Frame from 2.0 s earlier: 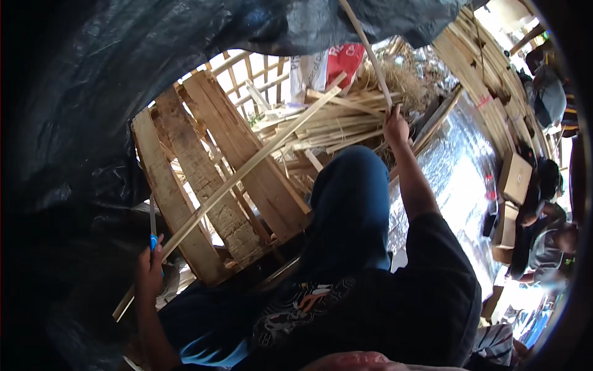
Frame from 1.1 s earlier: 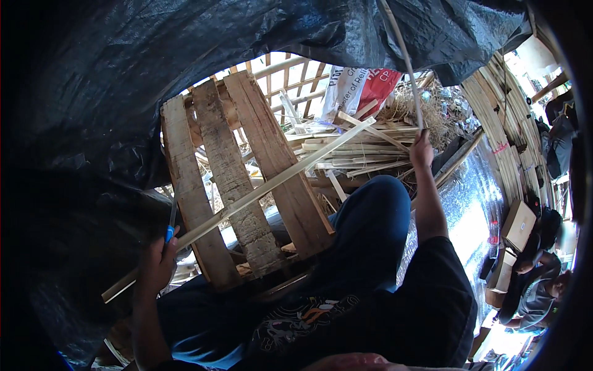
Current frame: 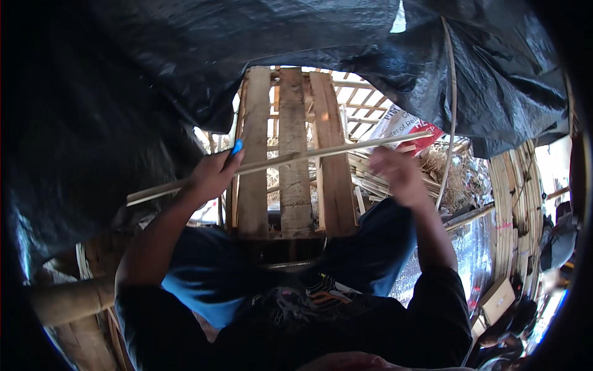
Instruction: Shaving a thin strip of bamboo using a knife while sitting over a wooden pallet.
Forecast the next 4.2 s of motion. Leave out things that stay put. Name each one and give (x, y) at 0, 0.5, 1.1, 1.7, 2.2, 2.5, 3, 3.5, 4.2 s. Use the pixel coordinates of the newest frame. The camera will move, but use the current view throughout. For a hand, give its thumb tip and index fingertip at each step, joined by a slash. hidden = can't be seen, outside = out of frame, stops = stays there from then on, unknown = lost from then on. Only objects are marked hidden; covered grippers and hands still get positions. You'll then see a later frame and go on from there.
wide flat bamboo strip: (273, 161) (298, 160) (252, 162) (275, 165) (262, 157) (246, 156) (248, 164) (248, 171) (242, 173)
blue-handled knife: (238, 143) (242, 161) (316, 139) (283, 166) (308, 150) (309, 150) (302, 157) (307, 162) (352, 148)
left hand: (240, 157)/(235, 161) (247, 166)/(241, 173) (221, 181)/(210, 170) (210, 185)/(198, 189) (218, 164)/(199, 169) (225, 160)/(209, 166) (225, 169)/(211, 175) (232, 179)/(217, 185) (233, 180)/(218, 186)
right hand: (383, 165)/(376, 162) (237, 152)/(247, 156) (319, 145)/(322, 153) (293, 174)/(297, 173) (307, 158)/(312, 154) (310, 158)/(315, 155) (305, 167)/(314, 164) (308, 167)/(316, 174) (348, 161)/(353, 161)

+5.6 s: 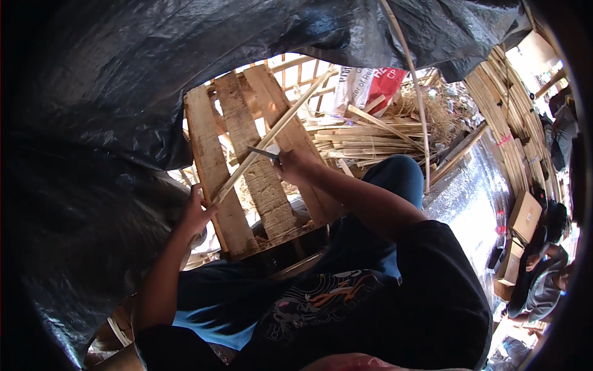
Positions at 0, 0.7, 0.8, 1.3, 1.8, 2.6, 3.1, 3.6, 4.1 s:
wide flat bamboo strip: (232, 180) (227, 169) (223, 175) (221, 188) (219, 191) (217, 198) stops
blue-handled knife: (272, 156) (271, 148) (274, 145) (286, 135) (278, 149) (267, 160) (270, 154) (260, 165) (280, 144)
left hand: (217, 205)/(204, 187) (210, 198)/(203, 198) (211, 199)/(205, 199) (218, 200)/(212, 199) (215, 207)/(208, 209) (215, 211)/(208, 217) stops
right hand: (275, 161)/(287, 164) (277, 157)/(280, 151) (280, 156)/(286, 154) (291, 147)/(297, 145) (283, 158)/(288, 155) (275, 165)/(284, 163) (273, 162)/(286, 162) (279, 171)/(285, 166) (282, 155)/(291, 153)

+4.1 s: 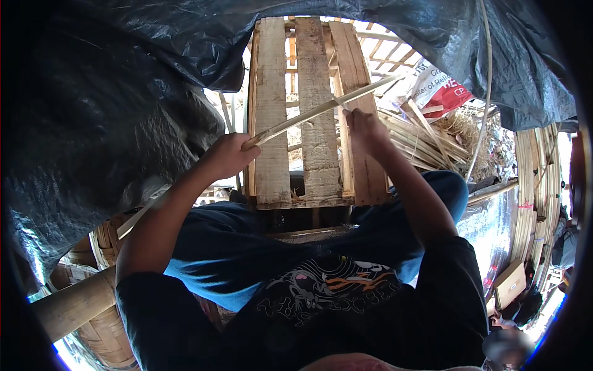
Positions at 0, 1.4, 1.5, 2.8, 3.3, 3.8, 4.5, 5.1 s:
wide flat bamboo strip: (260, 138) (255, 137) (256, 137) (262, 133) (263, 130) (258, 137) (266, 133) (264, 119)
blue-handled knife: (344, 108) (362, 104) (369, 99) (374, 100) (390, 95) (382, 97) (373, 98) (344, 100)
left hand: (255, 150)/(243, 155) (223, 160)/(214, 164) (222, 161)/(214, 165) (199, 170)/(200, 178) (194, 170)/(195, 179) (192, 172)/(194, 181) (202, 172)/(196, 174) (220, 151)/(215, 150)
right hand: (343, 119)/(351, 121) (360, 119)/(371, 122) (363, 115)/(373, 120) (373, 106)/(379, 113) (383, 103)/(388, 110) (386, 102)/(391, 108) (373, 110)/(375, 113) (351, 110)/(352, 108)

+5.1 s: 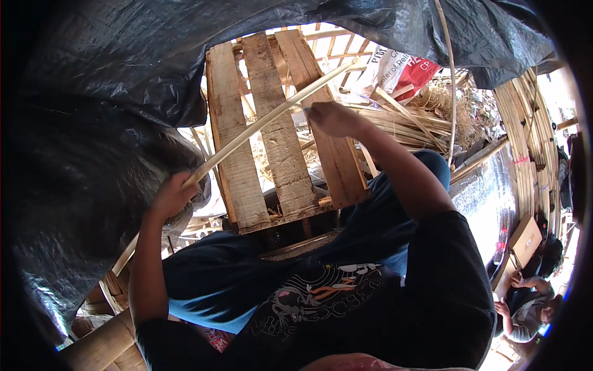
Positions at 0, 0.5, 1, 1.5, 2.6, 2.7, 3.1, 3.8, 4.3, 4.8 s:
wide flat bamboo strip: (232, 147) (231, 146) (235, 135) (241, 139) (237, 144) (238, 144) (237, 147) (236, 145) (237, 148) (231, 155)
blue-handled knife: (305, 109) (271, 129) (263, 126) (258, 133) (300, 109) (290, 115) (298, 110) (283, 119) (296, 109) (334, 91)
left hand: (197, 186)/(193, 185) (227, 161)/(220, 158) (234, 148)/(227, 144) (237, 152)/(231, 146) (232, 157)/(227, 148) (233, 158)/(227, 148) (231, 159)/(227, 149) (227, 160)/(221, 152) (229, 163)/(222, 157) (222, 170)/(218, 162)
right hand: (313, 116)/(314, 114) (280, 137)/(289, 139) (272, 140)/(276, 134) (264, 143)/(276, 137) (307, 121)/(312, 118) (303, 126)/(305, 120) (306, 119)/(315, 118) (299, 130)/(292, 122) (306, 116)/(316, 116) (334, 99)/(342, 104)

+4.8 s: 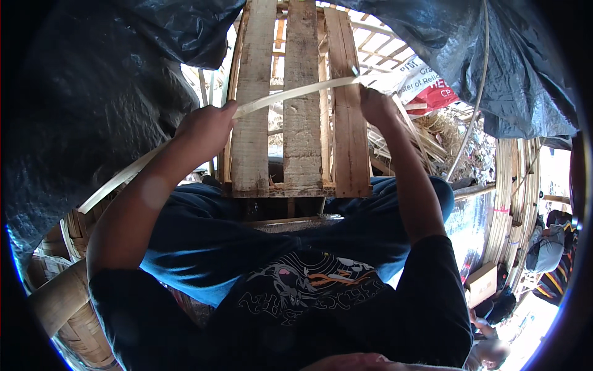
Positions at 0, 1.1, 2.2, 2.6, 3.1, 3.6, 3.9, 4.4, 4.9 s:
wide flat bamboo strip: (245, 109) (240, 113) (232, 111) (235, 106) (244, 102) (252, 98) (253, 94) (257, 89) (259, 89)
blue-handled knife: (360, 82) (317, 94) (357, 86) hidden hidden hidden hidden hidden hidden
left hand: (230, 123)/(227, 112) (229, 128)/(222, 125) (210, 128)/(205, 124) (220, 126)/(219, 122) (228, 120)/(225, 115) (237, 113)/(232, 111) (241, 109)/(237, 108) (242, 106)/(240, 105) (241, 106)/(240, 105)
right hand: (359, 90)/(363, 96) (319, 102)/(330, 103) (354, 93)/(358, 101) (360, 101)/(359, 89) (371, 93)/(370, 83) (358, 95)/(357, 83) (347, 91)/(346, 78) (295, 83)/(292, 70) (282, 79)/(280, 67)

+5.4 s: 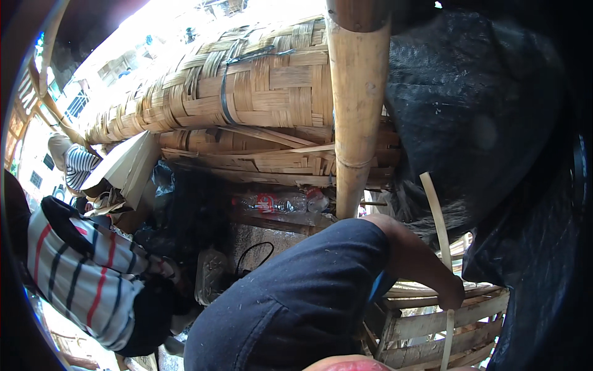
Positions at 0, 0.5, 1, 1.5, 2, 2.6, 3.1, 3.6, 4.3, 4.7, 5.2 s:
wide flat bamboo strip: (450, 315) (444, 320) (444, 320) (439, 324) stops
right hand: (452, 334)/(460, 330) outside outside outside outside outside outside outside outside outside outside

